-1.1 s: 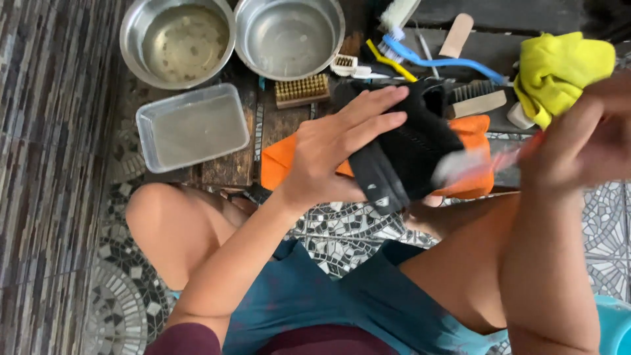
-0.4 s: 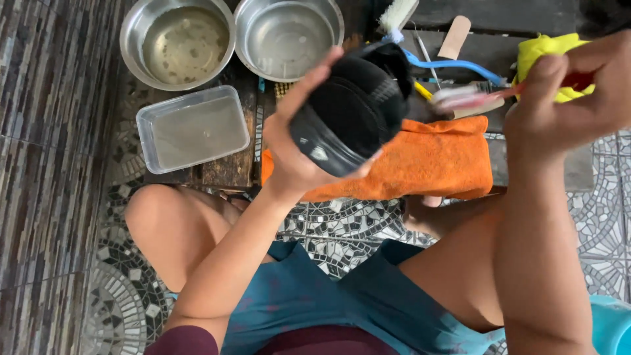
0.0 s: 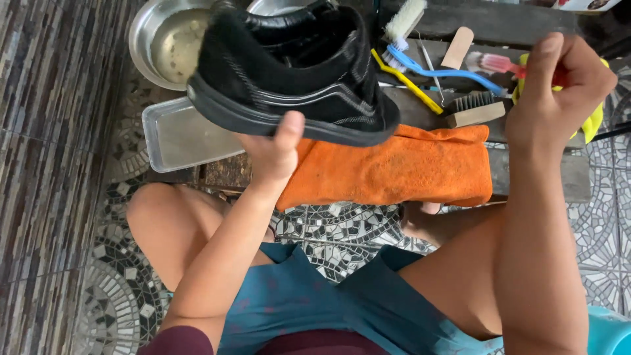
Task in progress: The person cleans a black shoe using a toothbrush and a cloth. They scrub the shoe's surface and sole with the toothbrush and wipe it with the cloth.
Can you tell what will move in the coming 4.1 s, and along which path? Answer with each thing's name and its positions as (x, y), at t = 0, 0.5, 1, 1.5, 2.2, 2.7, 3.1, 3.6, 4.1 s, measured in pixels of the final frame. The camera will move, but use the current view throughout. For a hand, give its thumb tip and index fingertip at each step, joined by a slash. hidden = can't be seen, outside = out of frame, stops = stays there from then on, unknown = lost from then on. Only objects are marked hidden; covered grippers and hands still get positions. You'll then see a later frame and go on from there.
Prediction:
black strap sneaker: (294, 79) (352, 137) (362, 141) stops
red toothbrush with white bristles: (518, 69) (448, 96) (455, 127) (436, 154) (435, 152) (432, 151) stops
left hand: (299, 114)/(242, 75) (301, 101)/(338, 82) (322, 91)/(352, 81) (330, 87)/(351, 82) (335, 87)/(362, 89) (332, 87)/(352, 85) stops
right hand: (549, 33)/(539, 87) (467, 60)/(467, 98) (418, 111)/(426, 108) (395, 136)/(389, 122) (397, 137)/(397, 132) stops

